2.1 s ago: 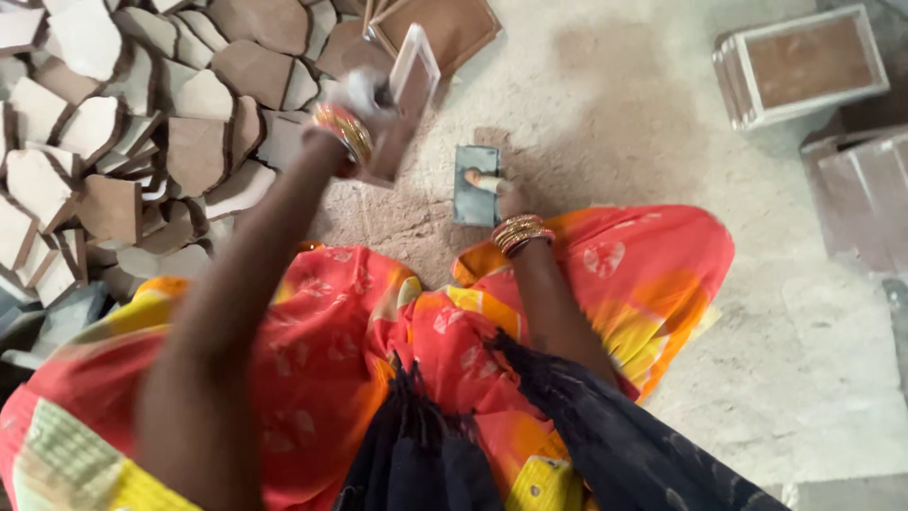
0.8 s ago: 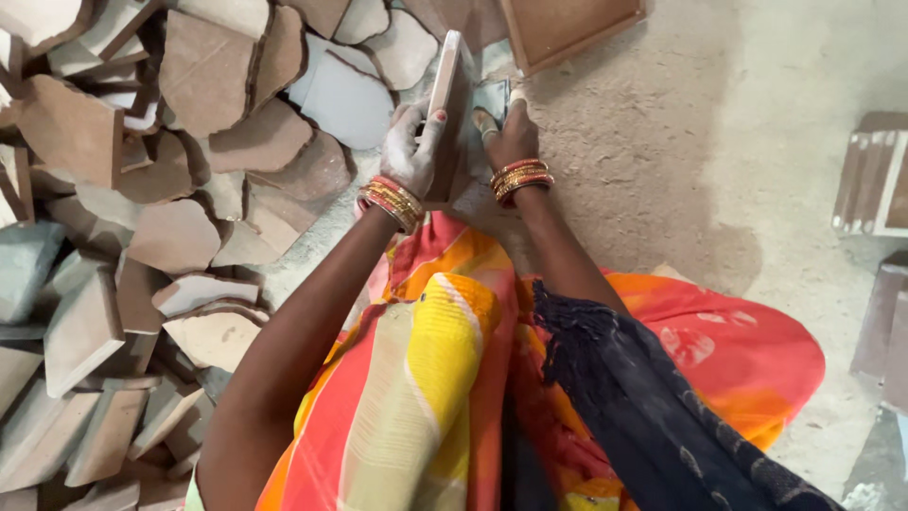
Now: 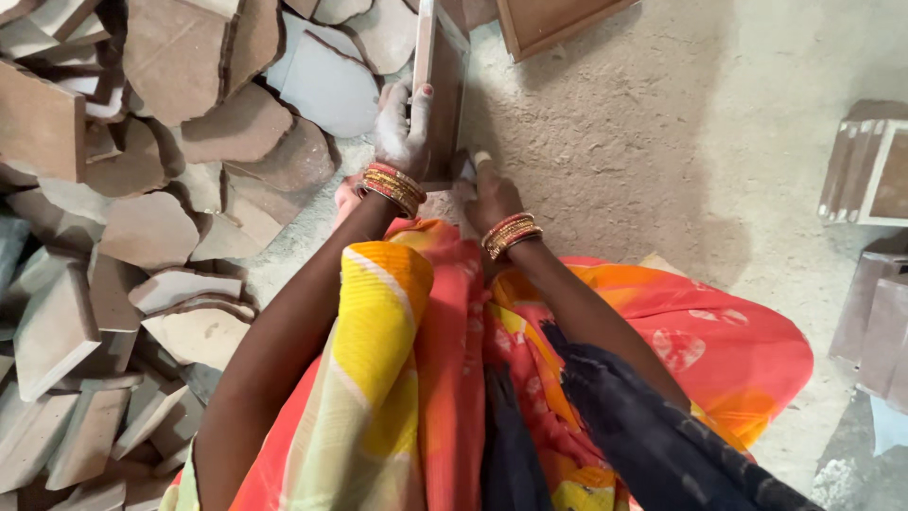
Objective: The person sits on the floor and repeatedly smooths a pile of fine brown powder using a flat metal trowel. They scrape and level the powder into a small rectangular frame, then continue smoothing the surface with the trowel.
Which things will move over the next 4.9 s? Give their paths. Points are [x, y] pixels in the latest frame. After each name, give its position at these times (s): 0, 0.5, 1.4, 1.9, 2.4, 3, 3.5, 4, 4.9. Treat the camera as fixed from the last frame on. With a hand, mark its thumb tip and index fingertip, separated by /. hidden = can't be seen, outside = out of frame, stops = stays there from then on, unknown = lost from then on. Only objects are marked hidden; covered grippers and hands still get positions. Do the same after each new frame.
brown rectangular stone tray with pale rim: [444, 85] [437, 84] [523, 109] [523, 112] [537, 141] [535, 176] [537, 114] [553, 76] [573, 140]
flat grey rectangular smoothing pad: [467, 170] [472, 66] [563, 114] [556, 111] [534, 174] [503, 266] [636, 168] [565, 151] [688, 129]
left hand: [424, 93]/[423, 87] [425, 72]/[412, 64] [486, 146]/[478, 103] [516, 70]/[498, 44] [531, 127]/[512, 76] [499, 200]/[503, 157] [510, 189]/[512, 147] [531, 164]/[530, 148] [539, 180]/[557, 137]
right hand: [466, 191]/[477, 165] [478, 98]/[487, 72] [562, 136]/[582, 116] [548, 125]/[572, 116] [525, 184]/[526, 171] [487, 259]/[476, 247] [609, 162]/[654, 135] [554, 167]/[561, 127] [653, 134]/[657, 85]

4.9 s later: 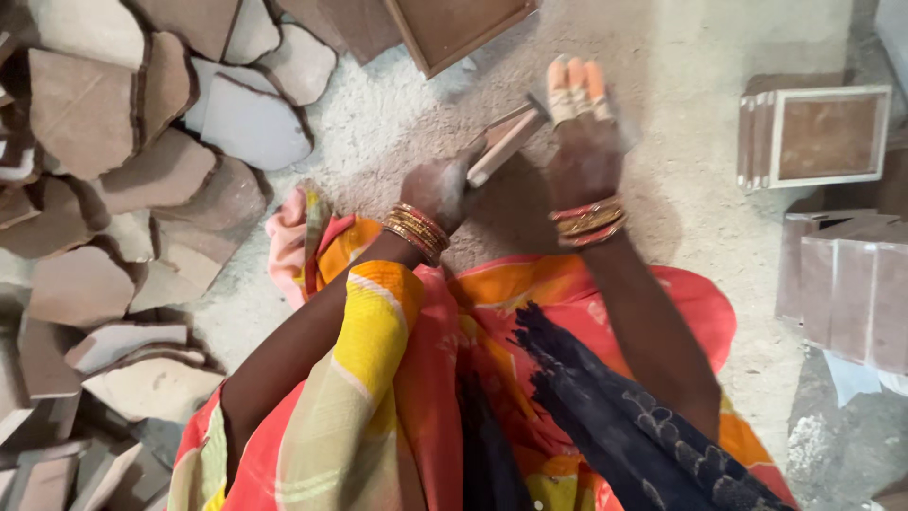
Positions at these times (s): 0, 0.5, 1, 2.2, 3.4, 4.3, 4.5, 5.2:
brown rectangular stone tray with pale rim: [499, 145] [497, 144] [473, 146] [453, 151] [444, 167] [431, 180] [468, 160] [430, 171]
flat grey rectangular smoothing pad: [596, 121] [558, 125] [531, 150] [417, 191] [437, 206] [444, 175] [438, 187] [452, 166]
left hand: [474, 187]/[483, 143] [470, 170]/[471, 158] [464, 172]/[460, 152] [424, 204]/[414, 189] [392, 218]/[391, 217] [411, 202]/[414, 184] [416, 198]/[412, 188] [430, 190]/[432, 176]
right hand: [566, 129]/[561, 83] [546, 149]/[556, 114] [511, 166]/[512, 124] [460, 217]/[452, 186] [443, 227]/[410, 184] [469, 206]/[439, 157] [457, 198]/[446, 148] [472, 200]/[478, 140]

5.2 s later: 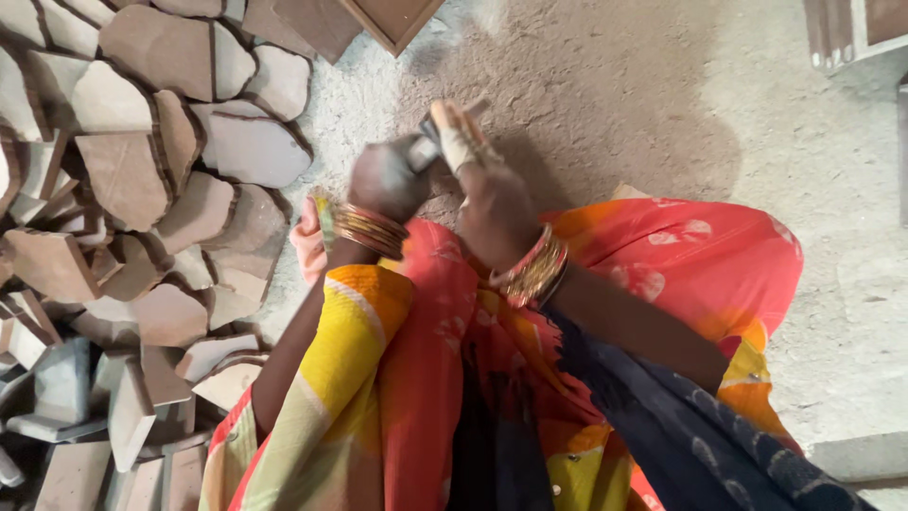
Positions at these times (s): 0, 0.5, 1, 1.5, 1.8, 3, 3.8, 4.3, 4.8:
brown rectangular stone tray with pale rim: [433, 145] [427, 161] [433, 163] [441, 157] [441, 163] [425, 180] [409, 146] [416, 156] [412, 159]
flat grey rectangular smoothing pad: [437, 136] [431, 146] [474, 148] [444, 132] [443, 136] [467, 150] [532, 69] [502, 101] [479, 124]
left hand: [436, 164]/[437, 149] [428, 168]/[426, 155] [435, 170]/[435, 153] [436, 169]/[438, 146] [438, 175]/[440, 151] [418, 189]/[431, 158] [386, 180]/[381, 166] [399, 185]/[396, 170] [386, 196]/[386, 181]
right hand: [468, 167]/[456, 102] [465, 159]/[445, 103] [448, 176]/[446, 128] [481, 178]/[470, 125] [485, 178]/[455, 112] [444, 162]/[457, 123] [526, 96]/[536, 50] [486, 114]/[478, 91] [474, 147]/[480, 144]

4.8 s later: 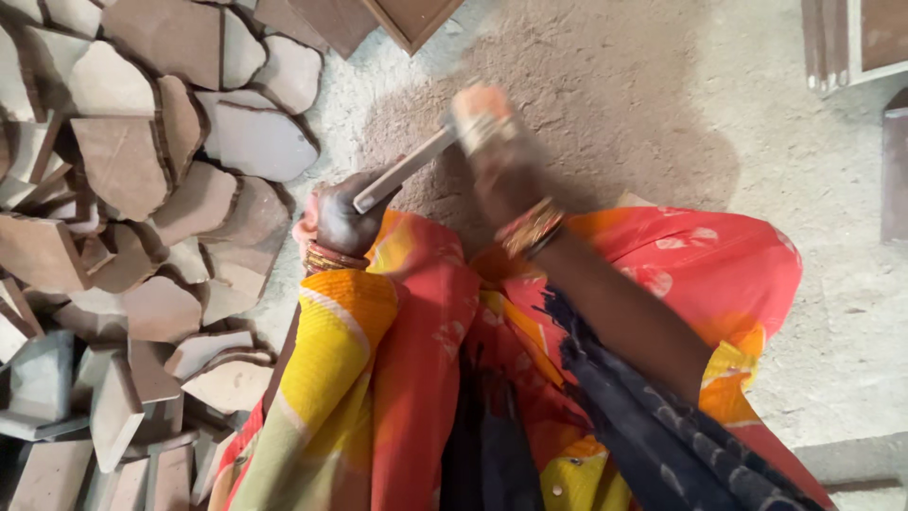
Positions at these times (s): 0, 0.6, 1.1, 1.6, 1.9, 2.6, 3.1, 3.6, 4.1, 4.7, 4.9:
brown rectangular stone tray with pale rim: [418, 159] [405, 138] [445, 138] [502, 77] [501, 72] [450, 134] [470, 100] [402, 133] [381, 148] [358, 180] [366, 182]
flat grey rectangular smoothing pad: [485, 128] [455, 129] [461, 125] [493, 147] [499, 143] [497, 109] [481, 168] [462, 103] [387, 179] [400, 158] [411, 141]
left hand: [391, 195]/[392, 180] [398, 146]/[386, 128] [448, 145]/[442, 114] [470, 137]/[458, 139] [476, 131]/[466, 122] [431, 153]/[444, 132] [426, 144]/[434, 142] [388, 171]/[382, 138] [368, 179]/[349, 174] [327, 221]/[336, 195] [333, 222]/[342, 199]
right hand: [481, 150]/[485, 147] [463, 151]/[467, 134] [488, 164]/[478, 122] [498, 126]/[475, 85] [502, 126]/[478, 84] [491, 124]/[495, 113] [477, 170]/[464, 115] [481, 135]/[469, 106] [420, 206]/[400, 188] [420, 170]/[411, 159] [434, 158]/[423, 141]

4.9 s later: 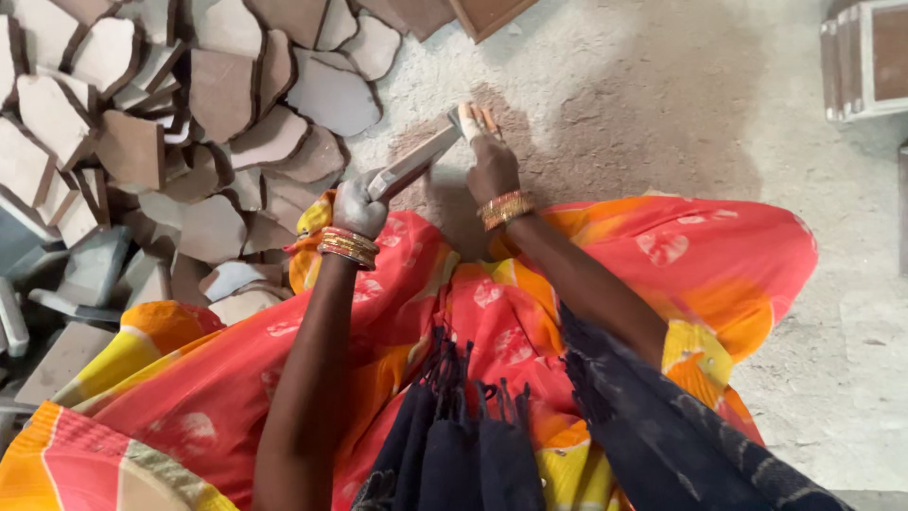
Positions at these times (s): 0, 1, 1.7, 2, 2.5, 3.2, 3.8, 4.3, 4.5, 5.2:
brown rectangular stone tray with pale rim: [414, 160] [458, 154] [477, 148] [484, 162] [490, 159] [482, 155] [482, 155] [483, 157] [483, 157] [476, 149]
flat grey rectangular smoothing pad: [460, 136] [509, 115] [533, 181] [544, 181] [556, 61] [540, 197] [509, 102] [511, 98] [511, 120] [533, 155]
left hand: [378, 191]/[390, 173] [419, 187]/[434, 155] [487, 191]/[472, 154] [462, 184]/[448, 149] [466, 189]/[451, 150] [454, 178]/[441, 137] [455, 178]/[438, 137] [456, 182]/[440, 140] [456, 185]/[441, 141] [447, 177]/[432, 146]
right hand: [478, 153]/[470, 139] [522, 141]/[519, 127] [522, 170]/[530, 168] [534, 165]/[544, 169] [551, 72]/[568, 63] [529, 212]/[520, 180] [519, 107]/[501, 65] [519, 106]/[507, 76] [528, 141]/[512, 102] [509, 150]/[508, 115]

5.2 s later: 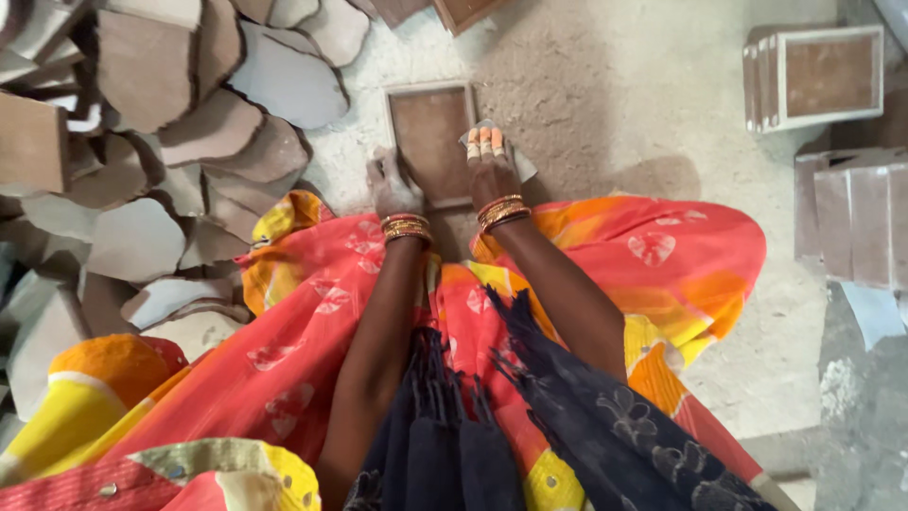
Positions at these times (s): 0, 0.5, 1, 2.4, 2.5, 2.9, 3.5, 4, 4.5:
brown rectangular stone tray with pale rim: [434, 145] [435, 144] [431, 125] [424, 138] [422, 138] [418, 132] [406, 128] [388, 135] [405, 127]
flat grey rectangular smoothing pad: [497, 153] [493, 96] [525, 158] [501, 175] [503, 147] [491, 164] [462, 174] [458, 77] [463, 189]
left hand: [403, 173]/[388, 140] [401, 154]/[390, 158] [436, 186]/[427, 204] [443, 162]/[461, 187] [442, 162]/[460, 183] [438, 154]/[453, 179] [443, 181]/[416, 127] [441, 189]/[416, 135] [439, 169]/[420, 122]
right hand: [473, 148]/[472, 112] [464, 86]/[457, 50] [522, 179]/[518, 171] [481, 169]/[479, 126] [483, 131]/[479, 87] [474, 150]/[478, 109] [472, 192]/[477, 141] [456, 75]/[467, 59] [469, 193]/[466, 175]

